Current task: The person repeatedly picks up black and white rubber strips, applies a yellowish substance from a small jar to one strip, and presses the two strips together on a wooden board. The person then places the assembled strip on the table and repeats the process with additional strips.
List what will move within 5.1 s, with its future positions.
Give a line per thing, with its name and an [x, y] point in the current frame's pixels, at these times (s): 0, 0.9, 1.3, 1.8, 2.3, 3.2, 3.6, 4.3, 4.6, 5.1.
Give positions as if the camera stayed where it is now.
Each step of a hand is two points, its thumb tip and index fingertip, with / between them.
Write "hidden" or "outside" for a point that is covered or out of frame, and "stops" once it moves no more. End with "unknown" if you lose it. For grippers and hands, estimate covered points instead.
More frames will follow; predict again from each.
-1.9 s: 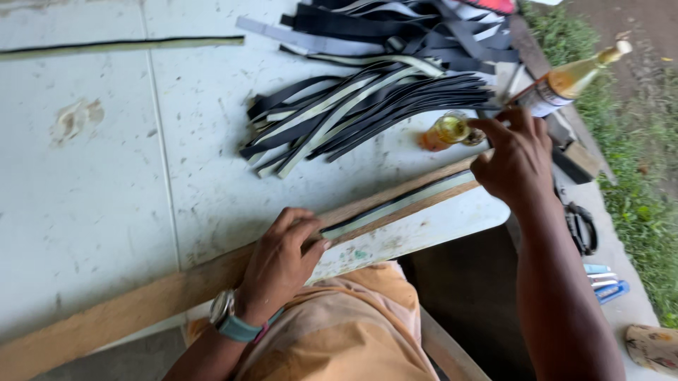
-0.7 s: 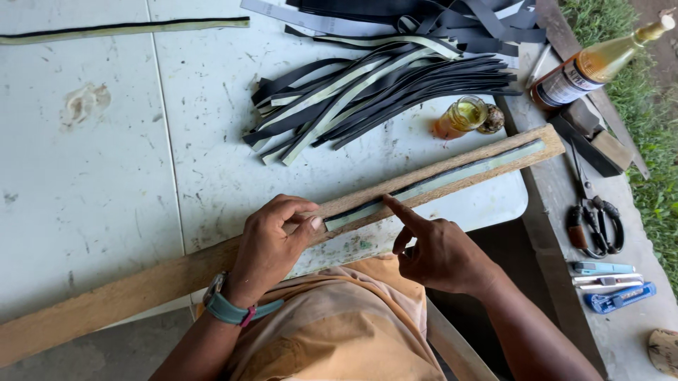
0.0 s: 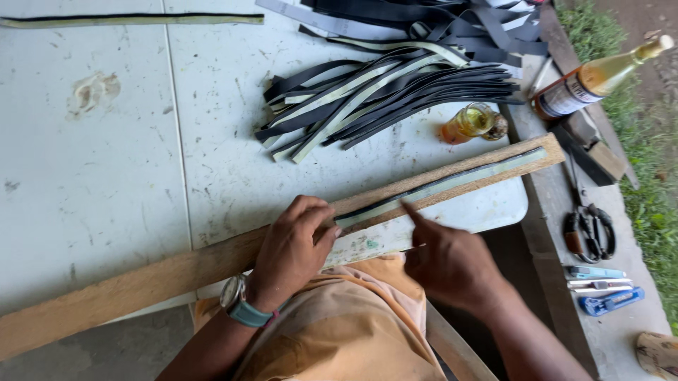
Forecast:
black and pale green rubber strip: [440, 184] [459, 189] [454, 189] [292, 105] [187, 41] [138, 40] [135, 41] [144, 46] [142, 51] [142, 34]
left hand: [336, 230]/[330, 212] [344, 235]/[344, 208] [351, 196]/[337, 164] [148, 104]/[123, 71] [28, 63]/outside outside outside [182, 84]/[185, 57] [196, 83]/[191, 57] [348, 105]/[332, 94]
right hand: [412, 254]/[404, 196] [486, 214]/[485, 175] [427, 201]/[406, 131] [370, 120]/[334, 63] [312, 56]/outside [282, 77]/[256, 19] [281, 77]/[258, 23] [339, 83]/[334, 33] [370, 137]/[360, 98] [402, 186]/[405, 151]

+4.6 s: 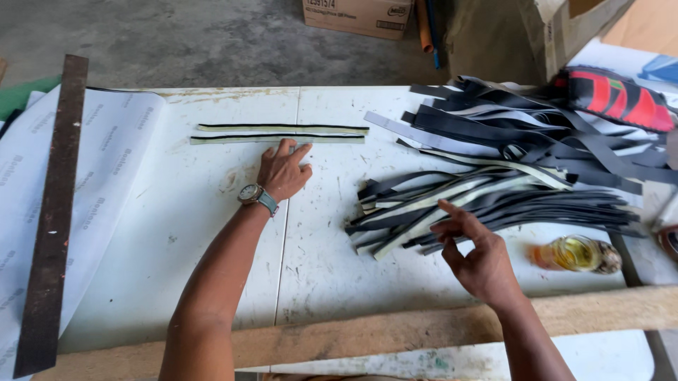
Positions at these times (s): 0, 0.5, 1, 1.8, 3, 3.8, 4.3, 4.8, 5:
black and pale green rubber strip: [278, 139] [295, 132] stops
black and pale green rubber strip: hidden hidden [460, 194] [453, 277] [670, 378] [535, 312] [531, 314] [522, 319] [532, 316]
left hand: [307, 167]/[308, 147] [432, 204]/[418, 192] [450, 196]/[439, 192] [414, 275]/[411, 257] [504, 369]/[512, 341] [403, 321]/[398, 309] [402, 328]/[400, 313] [409, 326]/[402, 307] [406, 322]/[397, 303]
right hand: [447, 241]/[442, 204] [478, 300]/[485, 263] [505, 249]/[545, 201] [517, 306]/[508, 252] outside outside [618, 262]/[572, 243] [651, 307]/[610, 278] outside

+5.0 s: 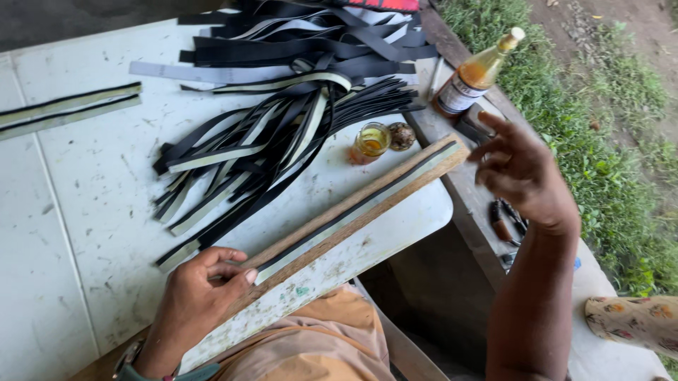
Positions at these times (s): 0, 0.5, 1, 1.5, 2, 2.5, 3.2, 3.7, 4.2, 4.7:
small glass jar of yellow glue: [370, 143] [370, 143] [370, 143] [370, 143] [370, 143] [370, 143] [370, 143] [370, 143] [370, 143] [356, 145]
left hand: [254, 273]/[242, 260] [249, 275]/[238, 266] [245, 279]/[239, 264] [251, 274]/[252, 264] [257, 275]/[249, 264] [252, 276]/[244, 262] [251, 273]/[243, 260] [247, 275]/[240, 261] [247, 276]/[239, 260] [309, 213]/[298, 176]
right hand: [475, 180]/[470, 125] [459, 185]/[456, 134] [441, 203]/[434, 147] [417, 155]/[390, 132] [401, 145]/[370, 138] [426, 234]/[415, 168] [384, 257]/[359, 210] [385, 164]/[381, 149] [375, 157]/[373, 148] [363, 165]/[360, 136]

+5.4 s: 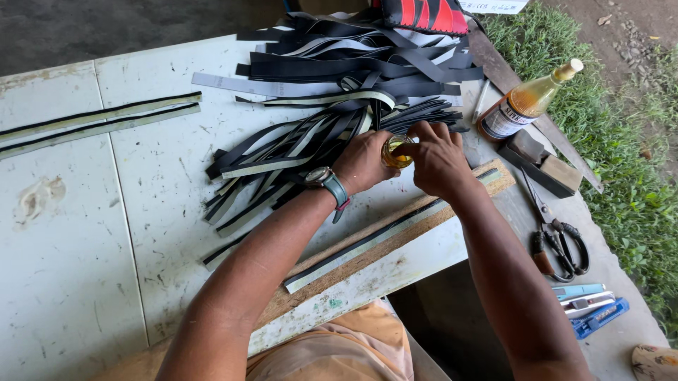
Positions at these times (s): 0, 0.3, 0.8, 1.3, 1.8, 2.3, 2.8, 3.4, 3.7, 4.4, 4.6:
black and pale green rubber strip: [392, 230] [392, 230] [397, 229] [399, 229] [398, 223] [396, 228] [387, 230] [381, 238] [381, 238] [383, 233] [385, 233]
left hand: [400, 174]/[391, 142] [384, 180]/[374, 124] [290, 297]/[294, 278] [289, 299]/[289, 283] [268, 283]/[269, 273] [268, 277]/[268, 267] [280, 293]/[279, 277] [277, 292]/[274, 276] [276, 288]/[269, 267] [273, 283]/[265, 258] [267, 278]/[259, 257]
right hand: [420, 161]/[393, 157] [433, 168]/[404, 149] [429, 287]/[427, 210] [383, 314]/[373, 229] [340, 322]/[332, 257] [313, 333]/[298, 283] [359, 285]/[343, 251] [401, 182]/[400, 164] [397, 213]/[394, 165] [326, 340]/[317, 255] [315, 336]/[307, 264]

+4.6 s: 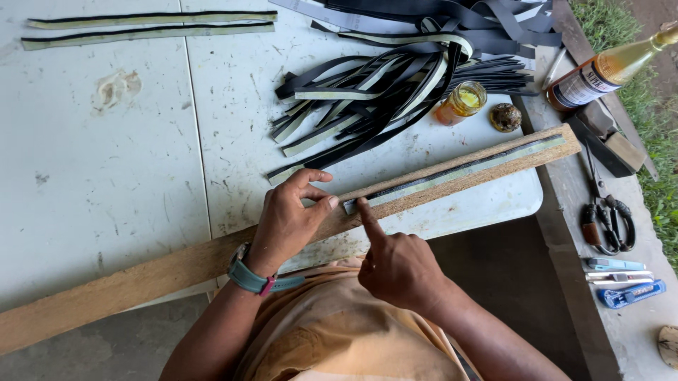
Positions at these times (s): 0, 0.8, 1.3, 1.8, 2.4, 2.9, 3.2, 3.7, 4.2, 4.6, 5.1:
black and pale green rubber strip: [453, 174] [457, 182] [433, 188] [250, 93] [176, 65] [163, 59] [159, 56] [168, 51] stops
black and pale green rubber strip: hidden hidden hidden hidden hidden hidden hidden hidden hidden [378, 56] [459, 56]
left hand: [335, 199]/[327, 179] [345, 227]/[346, 217] [331, 192]/[318, 163] [128, 95]/[101, 68] [21, 80]/[1, 57] [12, 66]/outside [5, 67]/outside outside [299, 89]/[298, 83] [367, 68]/[360, 70] [438, 62]/[434, 57]
right hand: [372, 262]/[369, 195] [449, 224]/[439, 180] [428, 196]/[402, 132] [346, 98]/[316, 52] [315, 70]/[298, 13] [294, 72]/[271, 13] [290, 69]/[264, 11] [300, 56]/[284, 1] [361, 90]/[343, 43] [393, 62]/outside [489, 49]/outside

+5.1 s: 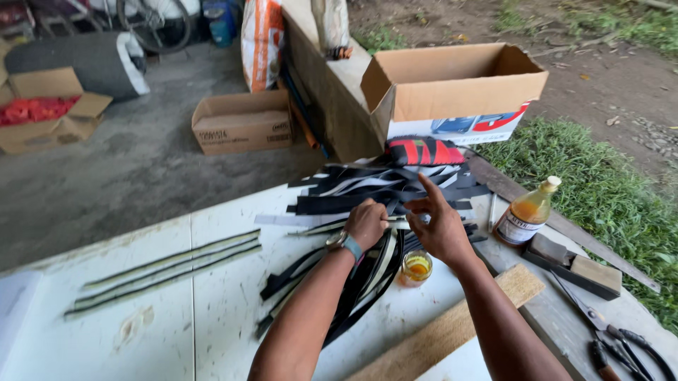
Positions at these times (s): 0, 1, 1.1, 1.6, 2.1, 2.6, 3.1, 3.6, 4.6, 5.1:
black and pale green rubber strip: [396, 219] [400, 310] [403, 325] [412, 337] [417, 347] [412, 347] [414, 344] [416, 344] [409, 347] [404, 347]
left hand: [387, 221]/[384, 218] [301, 372]/[299, 357] outside/[302, 380] outside outside outside outside outside outside outside
right hand: [409, 217]/[423, 171] [503, 256]/[496, 215] [511, 267]/[510, 230] [530, 253]/[544, 224] [432, 260]/[405, 260] [466, 287]/[434, 272] [526, 323]/[511, 267] [511, 340]/[486, 282] [439, 264]/[404, 262] [466, 310]/[436, 294]

